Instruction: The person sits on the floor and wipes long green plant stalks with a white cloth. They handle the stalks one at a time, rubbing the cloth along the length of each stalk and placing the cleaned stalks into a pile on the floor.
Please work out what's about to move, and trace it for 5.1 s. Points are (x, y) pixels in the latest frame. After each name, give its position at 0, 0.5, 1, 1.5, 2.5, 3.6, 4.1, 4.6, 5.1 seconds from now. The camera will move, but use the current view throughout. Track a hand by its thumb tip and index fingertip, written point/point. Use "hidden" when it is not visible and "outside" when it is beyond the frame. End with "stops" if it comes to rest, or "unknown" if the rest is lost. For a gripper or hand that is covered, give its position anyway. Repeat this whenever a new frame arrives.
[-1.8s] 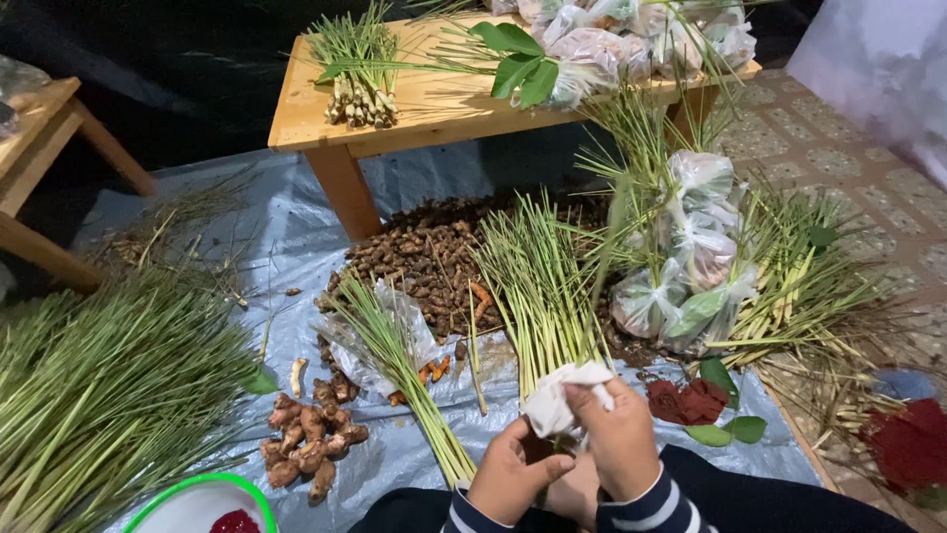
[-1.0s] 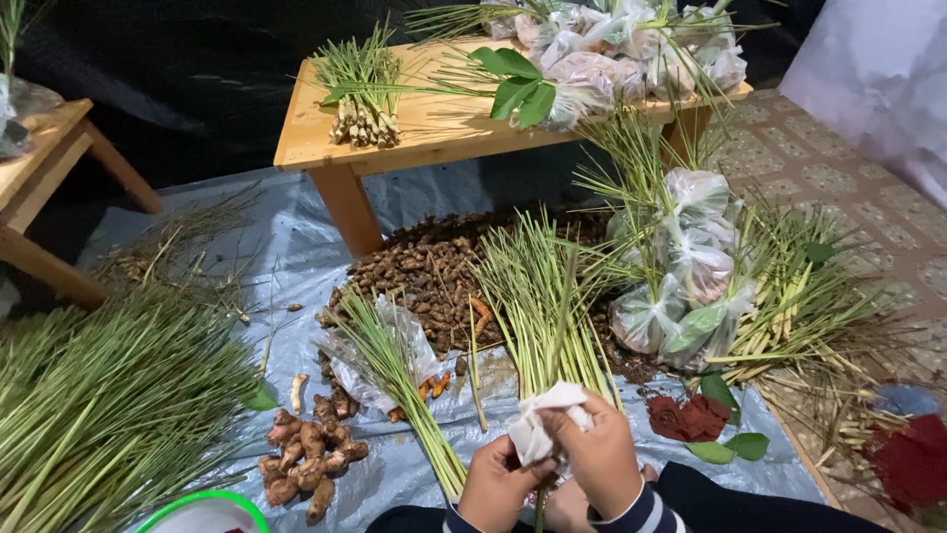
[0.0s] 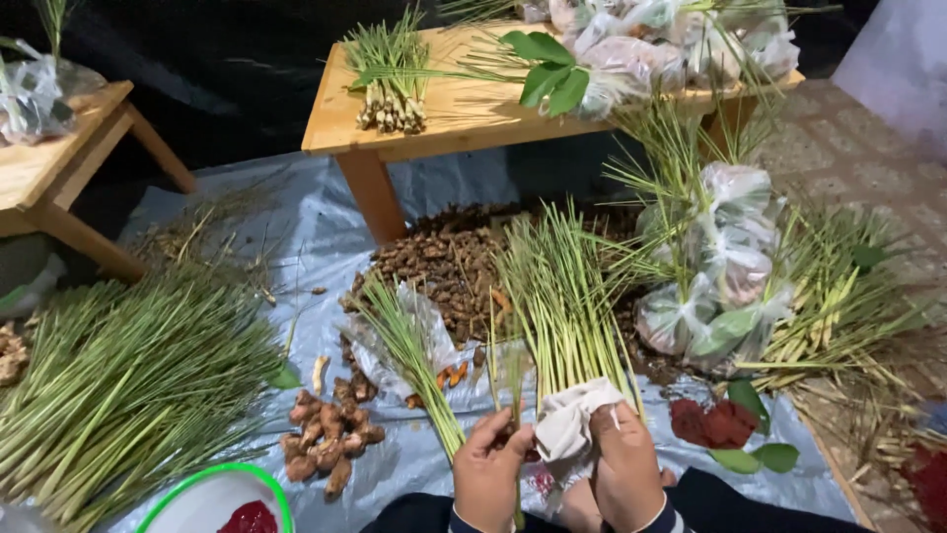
white cloth: (571, 419) (550, 418) (549, 425) (570, 440) (690, 386) (579, 421) (571, 429) (592, 431) (596, 440)
lemongrass stalk: (515, 415) (526, 409) (545, 401) (570, 398) (574, 420) (541, 402) (554, 405) (571, 413) (578, 425)
left hand: (529, 430)/(509, 405) (515, 433)/(517, 422) (516, 436)/(521, 427) (545, 451)/(548, 437) (534, 458)/(538, 442) (518, 432)/(513, 424) (523, 443)/(523, 434) (538, 452)/(536, 441) (546, 465)/(545, 458)
right hand: (599, 406)/(579, 401) (532, 424)/(539, 412) (532, 431)/(540, 404) (559, 434)/(567, 424) (725, 366)/(702, 363) (606, 411)/(571, 389) (583, 424)/(566, 401) (592, 421)/(590, 395) (584, 440)/(586, 420)

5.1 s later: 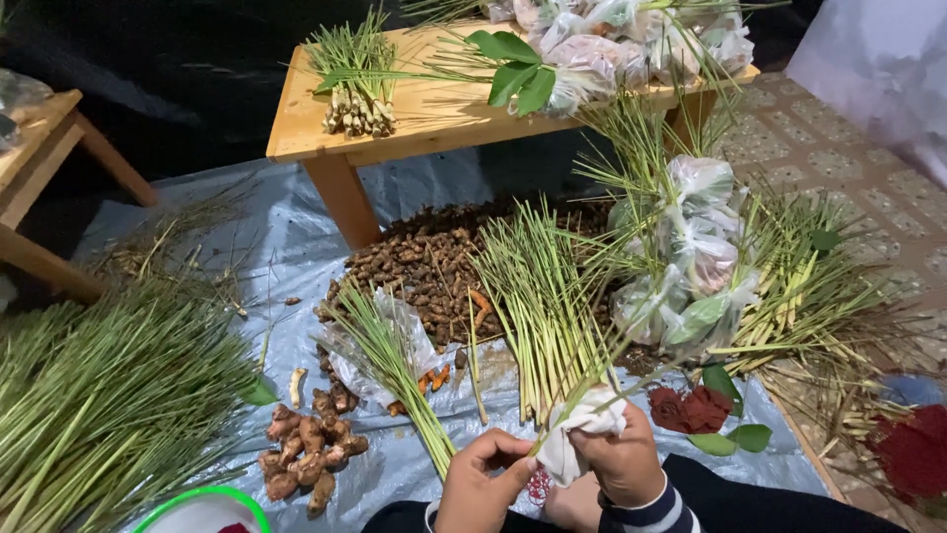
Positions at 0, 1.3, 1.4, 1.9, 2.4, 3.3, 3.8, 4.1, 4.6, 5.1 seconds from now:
white cloth: (580, 428) (691, 393) (744, 375) (623, 405) (584, 442) (579, 435) (683, 397) (698, 399) (584, 397) (579, 403)
lemongrass stalk: (562, 415) (577, 430) (538, 425) (525, 393) (531, 396) (560, 408) (546, 407) (530, 389) (543, 391) (551, 393)
left hand: (532, 455)/(531, 448) (521, 464)/(520, 457) (510, 455)/(508, 454) (500, 429)/(502, 419) (504, 430)/(502, 419) (526, 440)/(528, 428) (502, 439)/(509, 432) (503, 427)/(506, 409) (512, 430)/(519, 409) (508, 436)/(520, 412)
right hand: (569, 428)/(569, 408) (724, 370)/(694, 357) (812, 348)/(761, 342) (661, 385)/(617, 368) (584, 437)/(584, 410) (578, 412)/(576, 419) (722, 376)/(701, 369) (648, 426)/(722, 369) (587, 391)/(608, 362) (581, 392)/(574, 407)

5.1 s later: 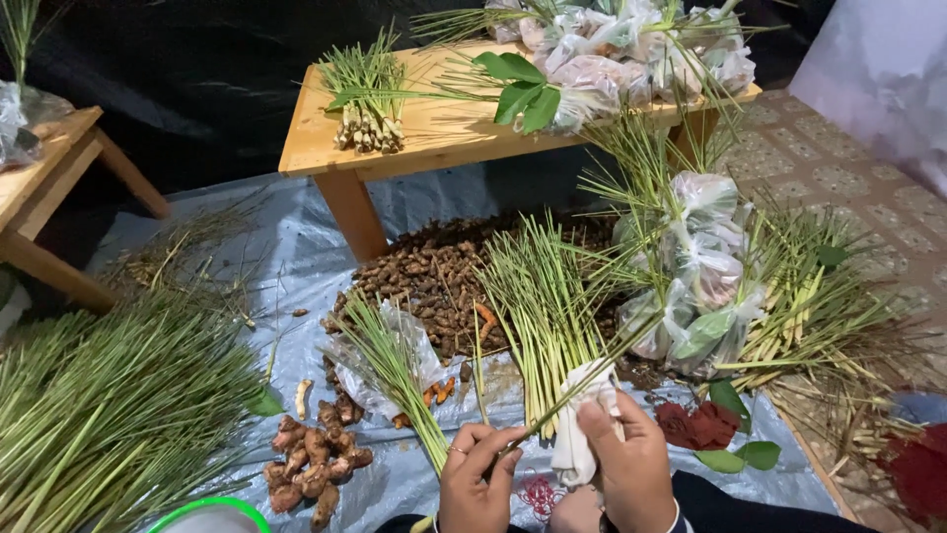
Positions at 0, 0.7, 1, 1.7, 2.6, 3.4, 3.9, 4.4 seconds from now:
white cloth: (584, 416) (589, 433) (611, 432) (765, 410) (550, 436) (624, 400) (715, 370) (500, 461)
lemongrass stalk: (556, 406) (564, 416) (581, 421) (525, 403) (536, 411) (575, 417) (486, 384) (476, 390)
left hand: (513, 449)/(525, 425) (518, 448)/(533, 429) (513, 455)/(531, 433) (506, 435)/(508, 412) (518, 447)/(527, 435) (521, 456)/(527, 444) (487, 428)/(498, 417) (485, 428)/(483, 421)
right hand: (586, 405)/(580, 420) (576, 423)/(573, 421) (601, 419)/(602, 423) (825, 410)/(809, 374) (550, 430)/(555, 426) (626, 393)/(613, 407) (765, 344)/(728, 326) (497, 455)/(486, 441)

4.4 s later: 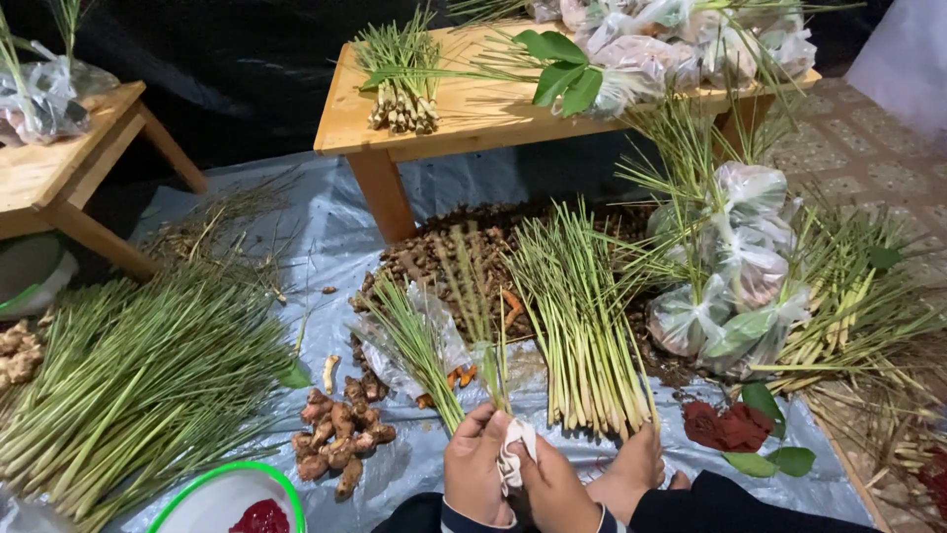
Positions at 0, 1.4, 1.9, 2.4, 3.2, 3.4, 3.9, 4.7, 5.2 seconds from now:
white cloth: (515, 450) (582, 468) (513, 473) (522, 505) (530, 482) (553, 467) (537, 471) (555, 458) (527, 422)
lemongrass stalk: (493, 378) (363, 347) (429, 342) (416, 356) (448, 322) (422, 317) (421, 332) (447, 324) (548, 344)
left hand: (500, 416)/(499, 409) (426, 398)/(442, 413) (486, 413)/(493, 418) (465, 414)/(468, 402) (503, 427)/(492, 397) (495, 422)/(480, 394) (493, 417)/(472, 398) (513, 426)/(498, 398) (547, 455)/(550, 436)
right hand: (512, 444)/(502, 429) (616, 444)/(643, 426) (510, 470)/(511, 473) (534, 483)/(514, 476) (527, 470)/(514, 469) (571, 439)/(564, 441) (549, 439)/(530, 441) (574, 422)/(647, 428) (549, 422)/(540, 416)

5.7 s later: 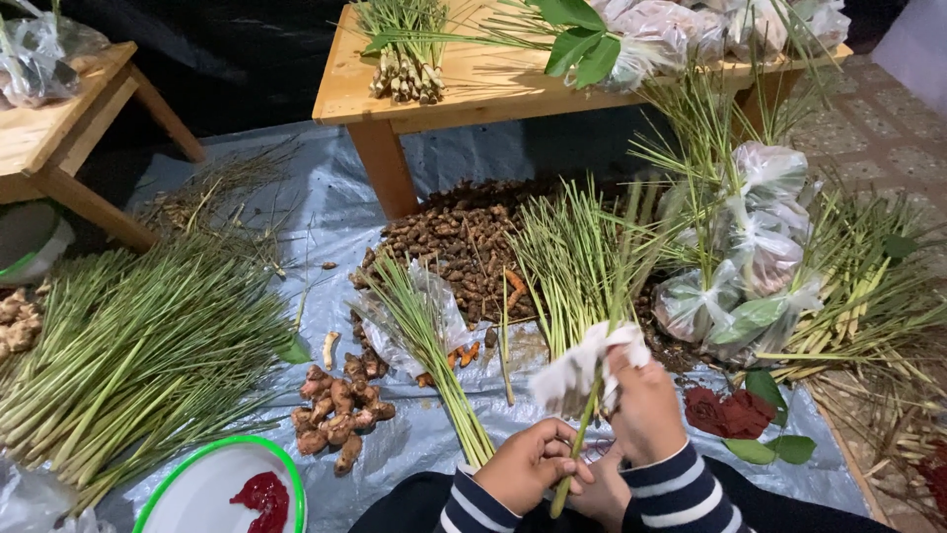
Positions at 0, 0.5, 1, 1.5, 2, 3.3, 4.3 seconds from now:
white cloth: (589, 367) (726, 396) (686, 427) (685, 430) (684, 435) (700, 428) (706, 433)
lemongrass stalk: (604, 363) (424, 352) (398, 362) (408, 380) hidden hidden hidden
left hand: (572, 457)/(577, 453) (466, 386)/(467, 383) (416, 419)/(412, 409) (419, 423)/(407, 403) (422, 398)/(413, 393) (531, 384)/(535, 377) (531, 379)/(536, 373)
right hand: (614, 350)/(600, 352) (773, 388)/(748, 375) (726, 401)/(686, 395) (719, 411)/(691, 405) (719, 413)/(688, 399) (767, 422)/(714, 387) (747, 426)/(713, 399)

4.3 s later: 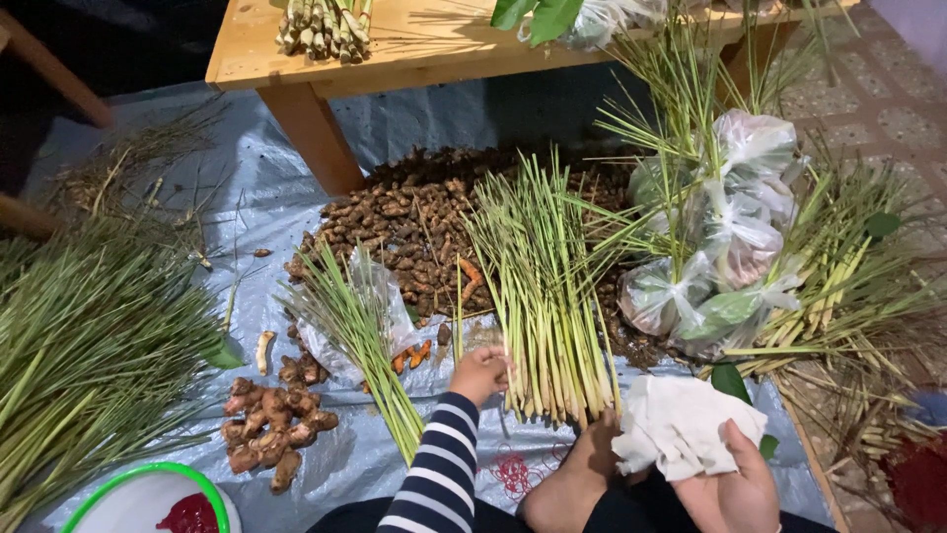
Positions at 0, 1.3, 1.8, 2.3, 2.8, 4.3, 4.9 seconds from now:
white cloth: (687, 425) (516, 453) (553, 440) (498, 457) (519, 458) (601, 409) (549, 421)
lemongrass stalk: (500, 308) (395, 294) (241, 276) (403, 267) (359, 258) (615, 376) (571, 372)
left hand: (506, 361)/(512, 355) (470, 402)/(464, 388) (387, 394)/(375, 385) (481, 420)/(472, 405) (462, 412)/(472, 408) (552, 480)/(555, 481) (552, 470)/(548, 471)
right hand: (729, 419)/(695, 388) (506, 454)/(498, 431) (607, 427)/(598, 390) (483, 456)/(478, 426) (538, 430)/(537, 408) (588, 411)/(585, 396) (576, 400)/(531, 419)

